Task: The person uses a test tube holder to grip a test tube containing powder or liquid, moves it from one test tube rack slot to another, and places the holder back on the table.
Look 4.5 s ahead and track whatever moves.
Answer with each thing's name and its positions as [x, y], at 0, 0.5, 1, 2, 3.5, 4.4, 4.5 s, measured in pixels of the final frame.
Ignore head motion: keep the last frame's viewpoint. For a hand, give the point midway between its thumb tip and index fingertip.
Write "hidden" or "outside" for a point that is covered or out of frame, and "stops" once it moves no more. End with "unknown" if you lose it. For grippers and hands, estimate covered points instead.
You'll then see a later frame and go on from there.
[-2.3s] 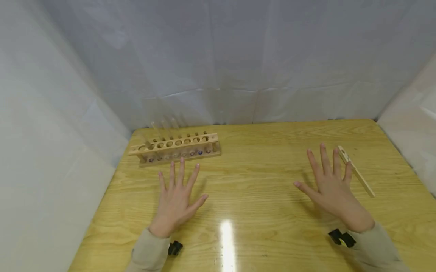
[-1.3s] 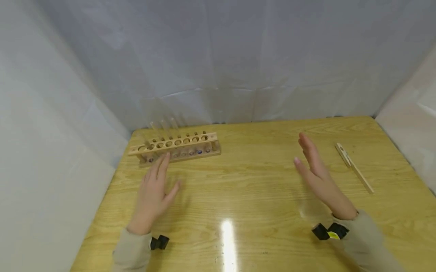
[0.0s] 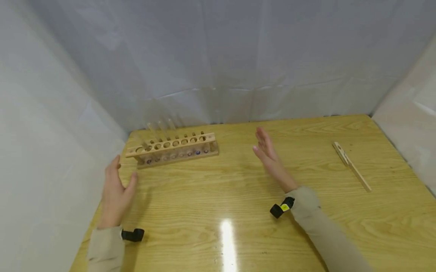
wooden test tube rack with tubes: [174, 149] [174, 149] [174, 149] [174, 149] [190, 147] [207, 145] [207, 144]
left hand: [125, 163] [116, 162] [121, 165] [133, 161] [152, 158] [167, 157] [166, 157]
right hand: [250, 137] [236, 136] [216, 144] [206, 149] [224, 149] [241, 147] [240, 148]

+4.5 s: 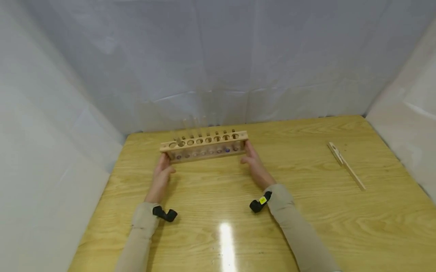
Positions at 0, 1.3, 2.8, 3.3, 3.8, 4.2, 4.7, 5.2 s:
wooden test tube rack with tubes: [206, 146] [228, 144] [244, 146] stops
left hand: [165, 159] [186, 156] [198, 160] [196, 157] [186, 151] [182, 146] [187, 141] [193, 139]
right hand: [238, 149] [259, 147] [274, 149] [279, 146] [301, 142] [318, 147] [327, 153] [327, 159]

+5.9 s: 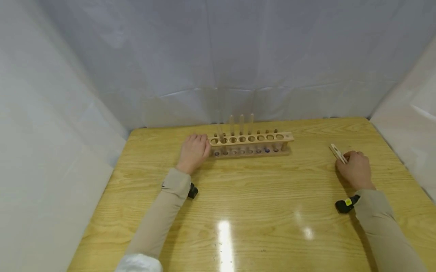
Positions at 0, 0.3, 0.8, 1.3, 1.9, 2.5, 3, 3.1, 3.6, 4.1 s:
wooden test tube holder clamp: [343, 159] [343, 158] [343, 158] [345, 153] [343, 147] [336, 141] [332, 137] [330, 136] [320, 136] [310, 133]
right hand: [332, 158] [333, 158] [333, 158] [336, 154] [332, 146] [323, 143] [319, 139] [317, 138] [309, 140] [297, 136]

